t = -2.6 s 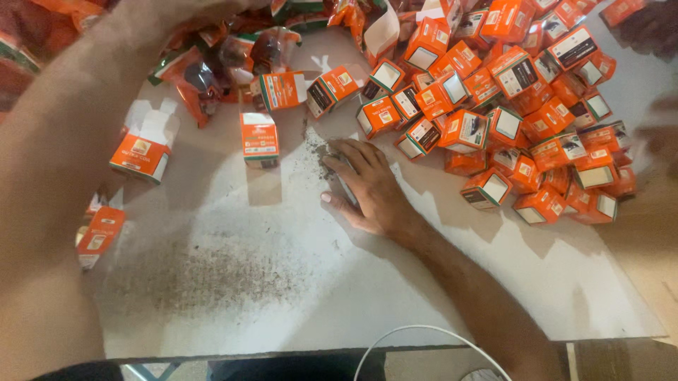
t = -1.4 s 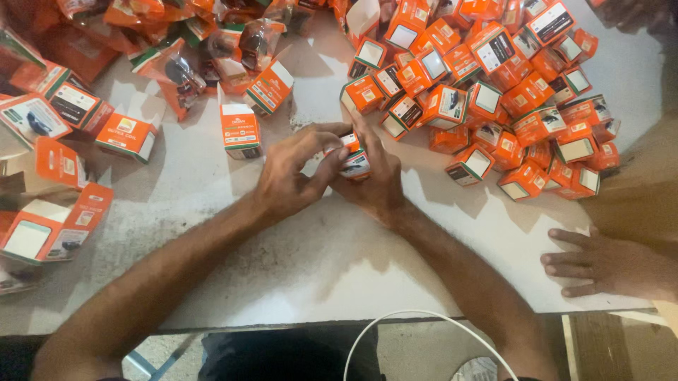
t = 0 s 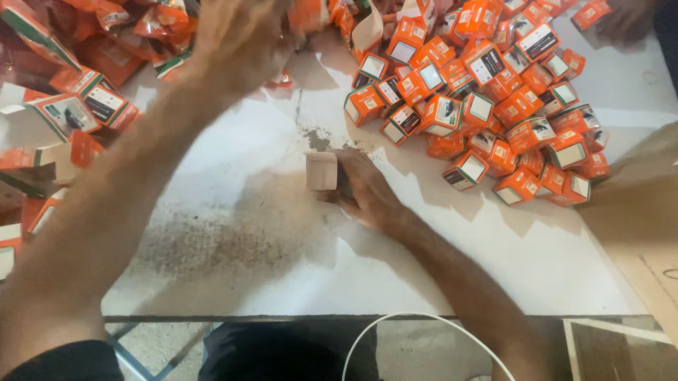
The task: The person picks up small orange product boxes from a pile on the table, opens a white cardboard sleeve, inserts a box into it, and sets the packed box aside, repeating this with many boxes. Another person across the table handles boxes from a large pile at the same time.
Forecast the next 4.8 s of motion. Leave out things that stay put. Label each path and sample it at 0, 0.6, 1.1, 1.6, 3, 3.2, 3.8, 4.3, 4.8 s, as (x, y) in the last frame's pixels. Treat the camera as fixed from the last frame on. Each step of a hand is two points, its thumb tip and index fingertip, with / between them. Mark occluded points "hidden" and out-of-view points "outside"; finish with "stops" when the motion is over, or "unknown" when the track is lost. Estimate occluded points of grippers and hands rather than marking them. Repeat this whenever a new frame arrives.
orange product box: (322, 173) (327, 177) (325, 181) (320, 164) (329, 170) (328, 164) (409, 78) stops
orange product box: hidden hidden hidden hidden (316, 223) (316, 223) (323, 155) (331, 142) (334, 133)
orange and clear plastic packet: hidden (306, 104) (324, 182) (322, 171) hidden hidden hidden hidden hidden
orange and clear plastic packet: hidden (238, 81) (238, 81) (238, 81) (238, 81) (238, 81) (252, 72) (304, 116) (334, 146)
left hand: (290, 57)/(286, 32) (300, 105)/(302, 88) (321, 182)/(321, 160) (318, 160)/(322, 145) (311, 194)/(319, 172) (304, 189)/(315, 158) (268, 117)/(271, 80) (300, 142)/(301, 129) (325, 145)/(325, 127)
right hand: (320, 199)/(327, 156) (330, 205)/(337, 168) (327, 197)/(329, 163) (313, 193)/(335, 151) (326, 184)/(329, 149) (337, 166)/(346, 134) (324, 186)/(326, 142) (328, 174)/(335, 145) (324, 170)/(338, 141)

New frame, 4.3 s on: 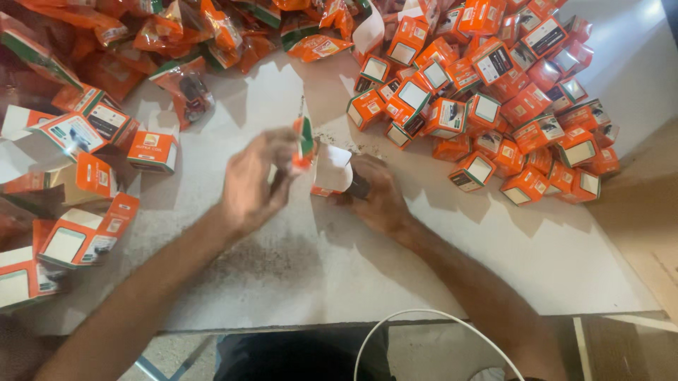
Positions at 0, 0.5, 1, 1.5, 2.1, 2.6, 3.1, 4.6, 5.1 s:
orange product box: (332, 174) (335, 167) (328, 171) (329, 178) (334, 180) (395, 123) (410, 107) stops
orange product box: hidden hidden hidden hidden hidden (377, 28) (371, 11) (344, 188) (334, 197)
orange and clear plastic packet: (303, 145) (335, 171) (330, 178) hidden hidden hidden hidden hidden hidden
orange and clear plastic packet: hidden hidden hidden hidden hidden hidden hidden (314, 136) (335, 188)
left hand: (300, 173)/(300, 161) (325, 172)/(325, 155) (322, 165)/(322, 155) (319, 178)/(326, 166) (329, 207)/(325, 192) (419, 138)/(391, 73) (395, 44)/(392, 9) (321, 158)/(315, 140) (321, 207)/(330, 185)
right hand: (330, 200)/(336, 171) (326, 196)/(339, 166) (326, 198)/(332, 162) (323, 201)/(339, 177) (331, 201)/(348, 165) (410, 149)/(412, 109) (440, 127)/(456, 89) (342, 205)/(357, 173) (333, 204)/(338, 163)

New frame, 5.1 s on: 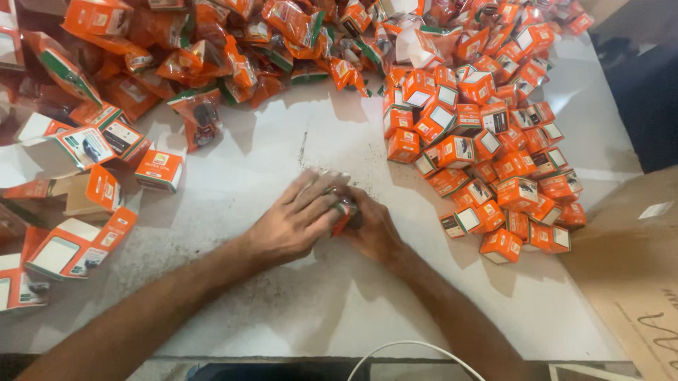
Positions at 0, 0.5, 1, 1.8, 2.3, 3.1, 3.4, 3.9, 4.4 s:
orange product box: (342, 214) (338, 200) (322, 199) (326, 209) (332, 207) (475, 128) (525, 199) stops
orange product box: hidden hidden hidden hidden hidden hidden hidden (425, 52) (368, 173)
orange and clear plastic packet: (340, 207) (340, 210) (322, 200) hidden hidden hidden hidden hidden hidden
orange and clear plastic packet: (347, 75) (347, 75) (347, 75) (347, 75) (347, 75) (347, 75) (347, 75) (357, 81) (367, 87)
left hand: (326, 225)/(337, 204) (337, 212)/(332, 204) (319, 191)/(316, 184) (314, 214)/(328, 196) (321, 216)/(327, 208) (323, 223)/(328, 198) (349, 145)/(352, 128) (416, 98)/(432, 83) (367, 107)/(365, 102)
right hand: (333, 225)/(342, 188) (331, 227)/(342, 182) (322, 223)/(339, 188) (325, 225)/(340, 201) (327, 223)/(348, 198) (401, 174)/(468, 164) (341, 213)/(351, 179) (384, 178)/(432, 157) (358, 190)/(373, 160)

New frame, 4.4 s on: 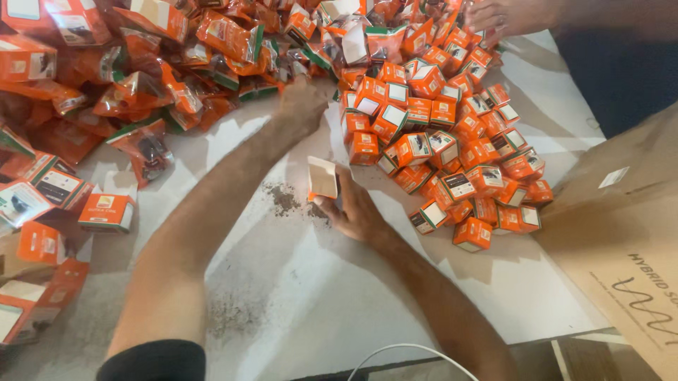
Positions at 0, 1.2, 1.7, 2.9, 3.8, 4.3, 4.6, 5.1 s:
orange product box: (323, 180) (292, 212) (287, 214) (295, 221) (349, 186) stops
orange product box: (106, 212) (106, 212) (106, 212) (106, 212) (303, 204) (289, 223) (292, 221) (287, 218)
orange and clear plastic packet: (321, 90) (287, 218) (289, 221) hidden hidden hidden hidden hidden
orange and clear plastic packet: (145, 151) (145, 151) (145, 151) (145, 151) (145, 151) (251, 223) (289, 234) (287, 222)
left hand: (319, 111)/(317, 106) (293, 227)/(291, 215) (282, 211)/(278, 206) (286, 247)/(292, 230) (230, 229)/(250, 187) (238, 243)/(237, 222) (278, 249)/(284, 223) (279, 221)/(264, 196)
right hand: (315, 199)/(327, 165) (294, 240)/(294, 216) (289, 240)/(296, 207) (293, 241)/(302, 210) (285, 242)/(310, 188) (283, 248)/(279, 223) (283, 248)/(284, 216) (285, 244)/(286, 214)

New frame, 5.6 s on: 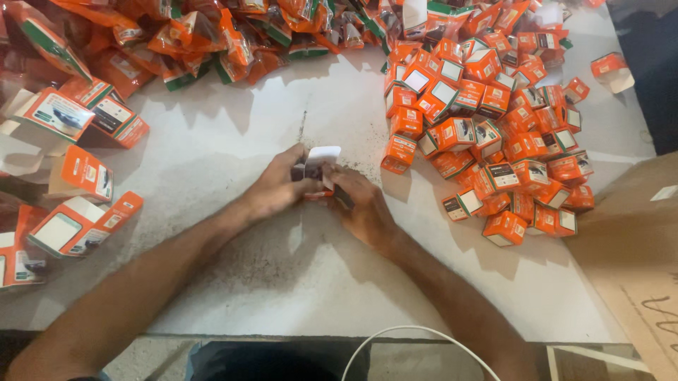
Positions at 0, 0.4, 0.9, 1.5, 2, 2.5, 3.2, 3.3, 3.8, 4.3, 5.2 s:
orange product box: (398, 153) (398, 153) (398, 153) (398, 153) (386, 128) (387, 122) stops
orange product box: (320, 177) (321, 183) (327, 182) (331, 183) (379, 171) (425, 159) stops
orange product box: hidden hidden hidden hidden hidden hidden (338, 166) (337, 166) (336, 172) (329, 171) (331, 180)
orange and clear plastic packet: hidden hidden hidden hidden hidden hidden (284, 123) (293, 133) (341, 177) (334, 174) hidden
left hand: (316, 177)/(316, 168) (324, 173)/(316, 173) (322, 200)/(324, 184) (322, 204)/(324, 192) (282, 139)/(277, 118) unknown
right hand: (326, 200)/(327, 175) (322, 204)/(330, 182) (329, 202)/(345, 173) (330, 202)/(346, 165) (388, 150)/(404, 122) (347, 161)/(360, 133) (337, 187)/(351, 154) (337, 188)/(348, 160) (340, 194)/(341, 161) (336, 194)/(351, 156) (336, 196)/(357, 169)

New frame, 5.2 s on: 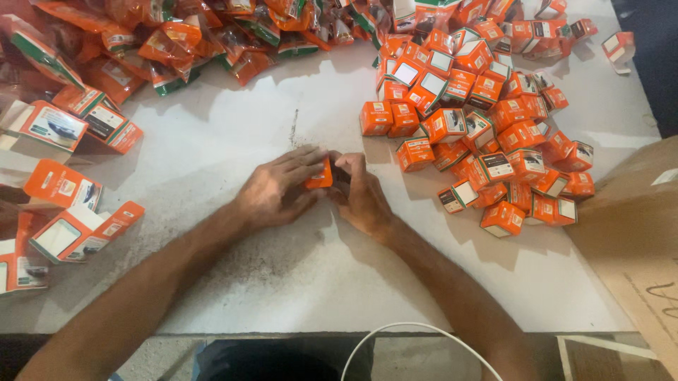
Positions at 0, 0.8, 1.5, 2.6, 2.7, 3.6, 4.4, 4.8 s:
orange product box: (321, 175) (431, 92) (426, 114) stops
orange product box: hidden hidden (376, 7) (329, 162) (328, 160) (330, 164) (320, 154) (318, 160)
orange and clear plastic packet: hidden hidden hidden (242, 68) (262, 85) (327, 163) (319, 158) hidden
left hand: (312, 190)/(321, 168) (320, 134)/(318, 119) (364, 19)/(353, 3) (253, 79)/(241, 50) (269, 99)/(250, 65) (321, 160)/(325, 138) (307, 153)/(323, 143) (317, 153)/(316, 150)
right hand: (324, 190)/(343, 161) (366, 140)/(421, 106) (345, 157)/(364, 106) (324, 185)/(336, 157) (324, 183)/(334, 162) (322, 186)/(331, 157) (325, 180)/(326, 151) (320, 178)/(332, 157)

